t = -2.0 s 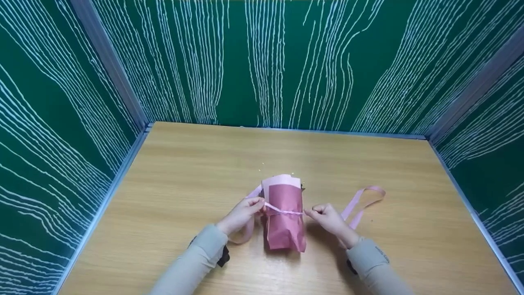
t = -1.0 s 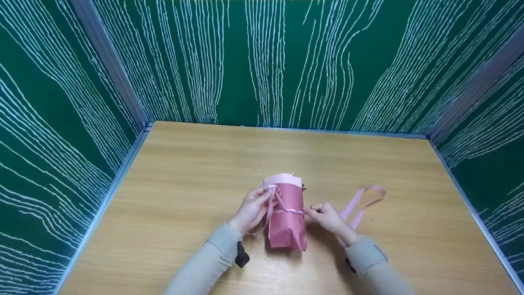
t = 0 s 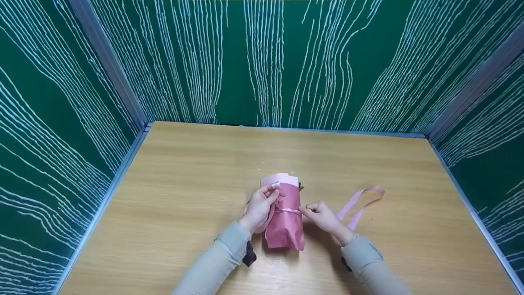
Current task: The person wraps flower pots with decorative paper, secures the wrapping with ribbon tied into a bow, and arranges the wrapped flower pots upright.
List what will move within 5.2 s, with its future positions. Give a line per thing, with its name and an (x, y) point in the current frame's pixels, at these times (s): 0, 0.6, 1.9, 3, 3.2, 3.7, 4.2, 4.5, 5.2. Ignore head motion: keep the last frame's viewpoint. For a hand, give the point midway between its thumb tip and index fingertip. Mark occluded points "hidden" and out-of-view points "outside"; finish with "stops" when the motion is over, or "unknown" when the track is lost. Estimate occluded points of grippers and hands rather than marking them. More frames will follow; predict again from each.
right hand: (317, 212) (315, 213) (341, 215) (331, 197) (325, 198) (306, 195) (290, 182) (284, 180) (273, 175)

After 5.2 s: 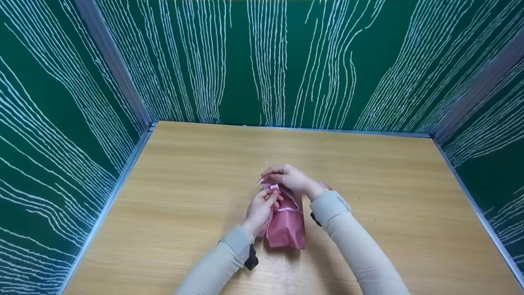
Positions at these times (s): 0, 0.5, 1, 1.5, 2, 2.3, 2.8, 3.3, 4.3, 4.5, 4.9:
pink satin ribbon: (287, 209) (287, 198) (287, 198) (286, 196) (285, 200) (287, 202) (287, 202) (282, 199) stops
left hand: (290, 188) (290, 189) (291, 188) (290, 190) (292, 190) (295, 191) (295, 189) (294, 186) (280, 183) (279, 180) (268, 188)
right hand: (276, 175) (288, 171) (304, 174) (301, 180) (290, 182) (287, 188) (293, 188) stops

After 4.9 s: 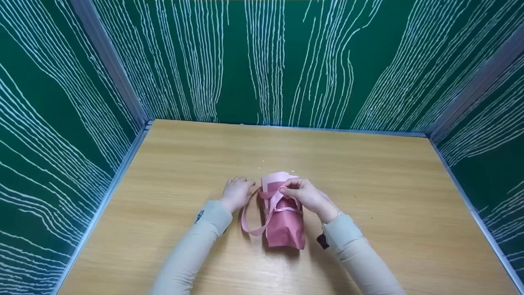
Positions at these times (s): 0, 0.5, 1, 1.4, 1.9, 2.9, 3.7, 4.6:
pink satin ribbon: (276, 198) (275, 198) (274, 198) (263, 193) (257, 192) (274, 209) (270, 209) (279, 208)
left hand: (265, 187) (270, 190) (245, 183) (215, 175) (217, 161) (318, 238) (286, 188) (288, 215)

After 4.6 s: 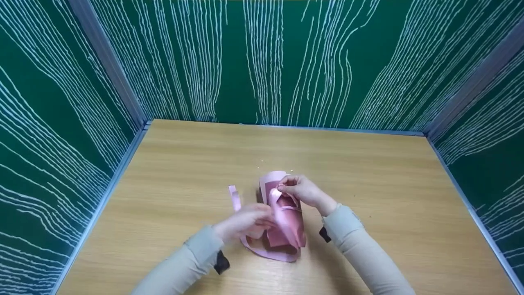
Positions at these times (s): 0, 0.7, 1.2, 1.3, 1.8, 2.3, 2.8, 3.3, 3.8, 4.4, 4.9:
left hand: (287, 214) (325, 255) (288, 190) (284, 186) (291, 189) (291, 190) (292, 187) (293, 184) (294, 184) (286, 180) (285, 181)
right hand: (288, 188) (290, 188) (291, 189) (291, 188) (291, 188) (290, 189) (294, 183) (292, 197) (291, 205) (294, 198) (295, 196)

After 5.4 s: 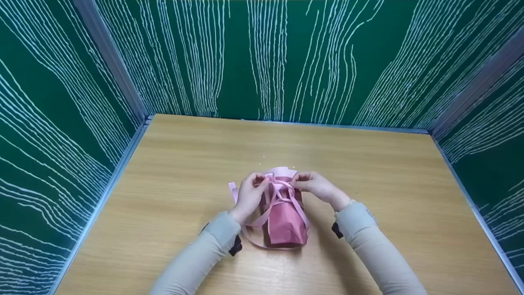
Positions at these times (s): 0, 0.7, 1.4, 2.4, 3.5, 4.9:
left hand: (279, 177) (270, 183) (265, 183) (251, 177) (252, 172) (278, 198)
right hand: (301, 184) (316, 179) (328, 179) (339, 185) (338, 180) (306, 202)

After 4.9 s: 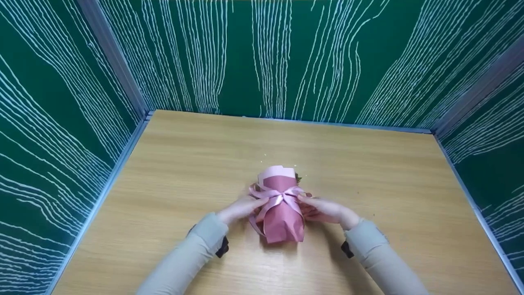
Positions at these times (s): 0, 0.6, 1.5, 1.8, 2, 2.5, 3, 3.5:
flower pot wrapped in pink paper: (281, 204) (281, 205) (285, 177) (285, 172) (286, 176) (278, 176) (279, 180) (276, 180)
left hand: (279, 197) (287, 198) (289, 176) (287, 170) (284, 176) (279, 173) (282, 177) (279, 178)
right hand: (308, 201) (298, 198) (300, 179) (300, 172) (299, 174) (291, 175) (292, 179) (289, 181)

